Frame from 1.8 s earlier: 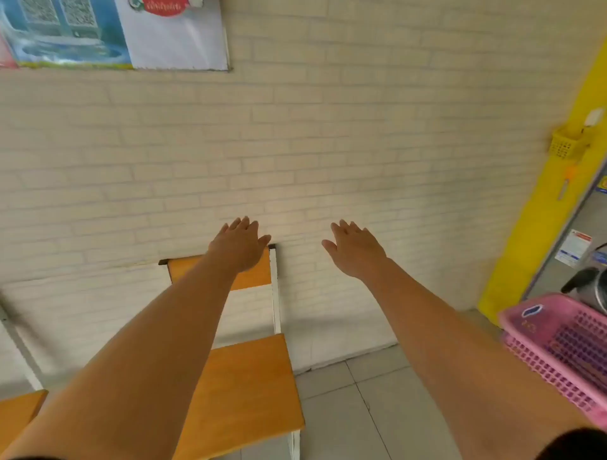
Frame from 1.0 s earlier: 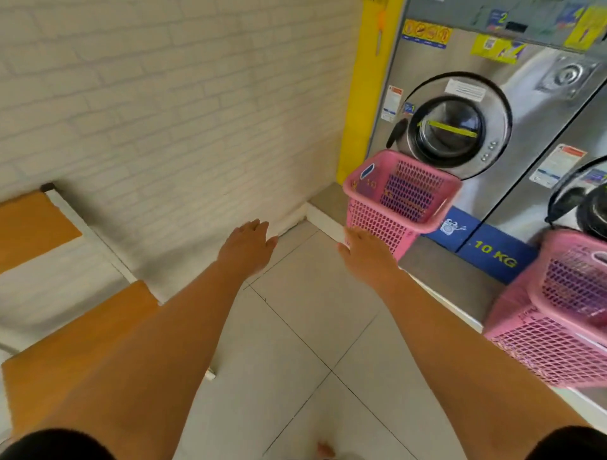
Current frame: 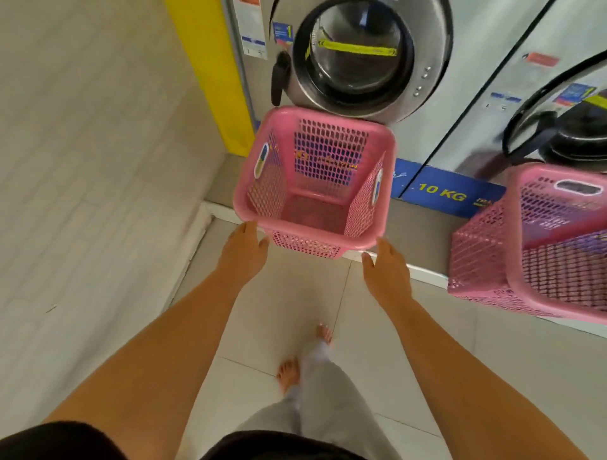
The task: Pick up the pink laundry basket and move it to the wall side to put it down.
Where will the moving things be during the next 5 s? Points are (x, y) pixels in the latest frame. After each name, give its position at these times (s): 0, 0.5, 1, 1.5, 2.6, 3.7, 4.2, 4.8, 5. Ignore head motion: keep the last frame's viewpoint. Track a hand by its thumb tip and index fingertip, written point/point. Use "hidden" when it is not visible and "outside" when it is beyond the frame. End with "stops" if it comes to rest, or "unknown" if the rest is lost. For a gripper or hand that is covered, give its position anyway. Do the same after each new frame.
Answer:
pink square laundry basket: (316, 185) (318, 186) (317, 195) (311, 210) (203, 327) (187, 368) (187, 367) (162, 362) (162, 362)
left hand: (265, 238)/(254, 222) (269, 176)/(258, 161) (263, 160)/(267, 137) (250, 166)/(254, 146) (63, 434)/(46, 408) outside outside (108, 444)/(92, 441) (133, 420)/(118, 409)
right hand: (367, 257)/(378, 241) (371, 192)/(388, 176) (377, 188)/(385, 163) (378, 194)/(382, 168) (227, 283)/(206, 259) (162, 326)/(142, 318) (165, 329)/(141, 319) (187, 349)/(182, 325) (230, 340)/(227, 312)

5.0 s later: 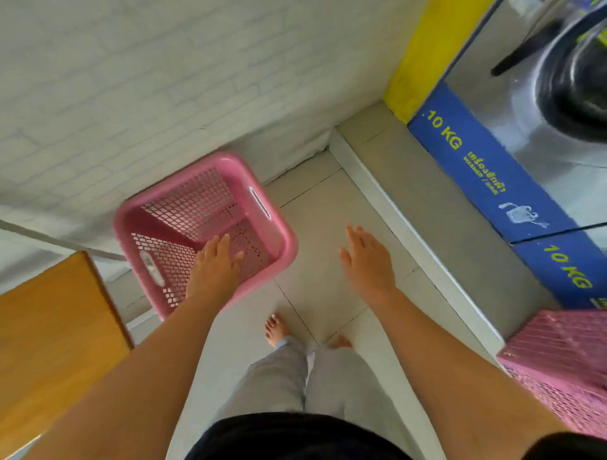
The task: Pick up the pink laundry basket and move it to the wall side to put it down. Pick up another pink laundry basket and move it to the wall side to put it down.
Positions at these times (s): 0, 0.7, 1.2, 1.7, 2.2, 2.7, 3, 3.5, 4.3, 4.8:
pink square laundry basket: (561, 370) (561, 370) (561, 370) (561, 370) outside outside (595, 391) (492, 368) (270, 311) (197, 226)
left hand: (239, 253)/(226, 238) (494, 372)/(481, 331) outside outside outside outside outside (495, 410)/(509, 373) outside (38, 354)/outside
right hand: (344, 249)/(351, 226) (597, 453)/outside outside outside outside outside outside outside (480, 356)/(502, 313) (303, 188)/(293, 139)

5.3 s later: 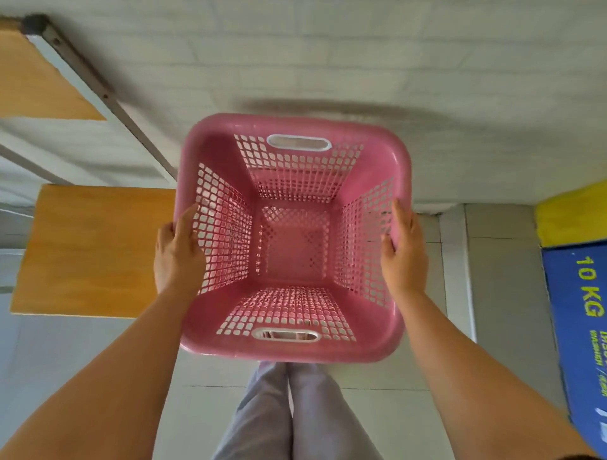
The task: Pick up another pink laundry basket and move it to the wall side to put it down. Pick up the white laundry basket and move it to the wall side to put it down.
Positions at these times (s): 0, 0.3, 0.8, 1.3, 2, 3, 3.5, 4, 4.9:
left hand: (193, 238)/(196, 207) (204, 231)/(209, 204) (231, 248)/(228, 226) (239, 259)/(229, 239) (261, 333)/(259, 297) outside outside outside outside
right hand: (386, 236)/(396, 200) (367, 232)/(374, 200) (358, 253)/(361, 222) (350, 267)/(358, 242) (392, 408)/(421, 381) outside outside outside outside

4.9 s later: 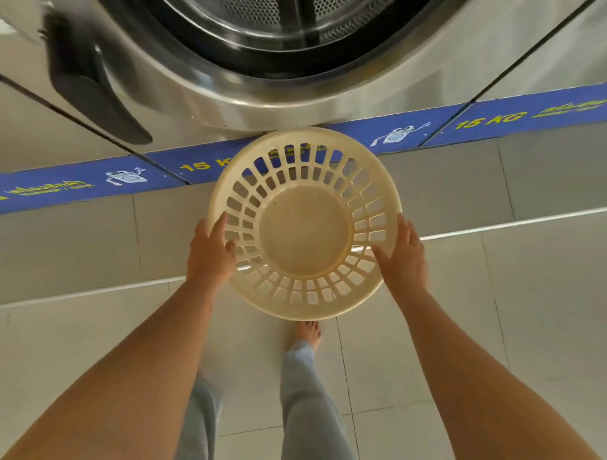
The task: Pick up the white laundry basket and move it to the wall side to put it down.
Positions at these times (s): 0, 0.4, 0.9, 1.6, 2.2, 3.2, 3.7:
white round laundry basket: (304, 224) (306, 224) (269, 266) outside outside outside outside
left hand: (231, 238)/(223, 211) (221, 232)/(224, 206) (147, 290)/(152, 252) outside outside outside outside
right hand: (375, 244)/(402, 215) (389, 227)/(387, 199) (367, 263)/(361, 229) outside outside outside outside

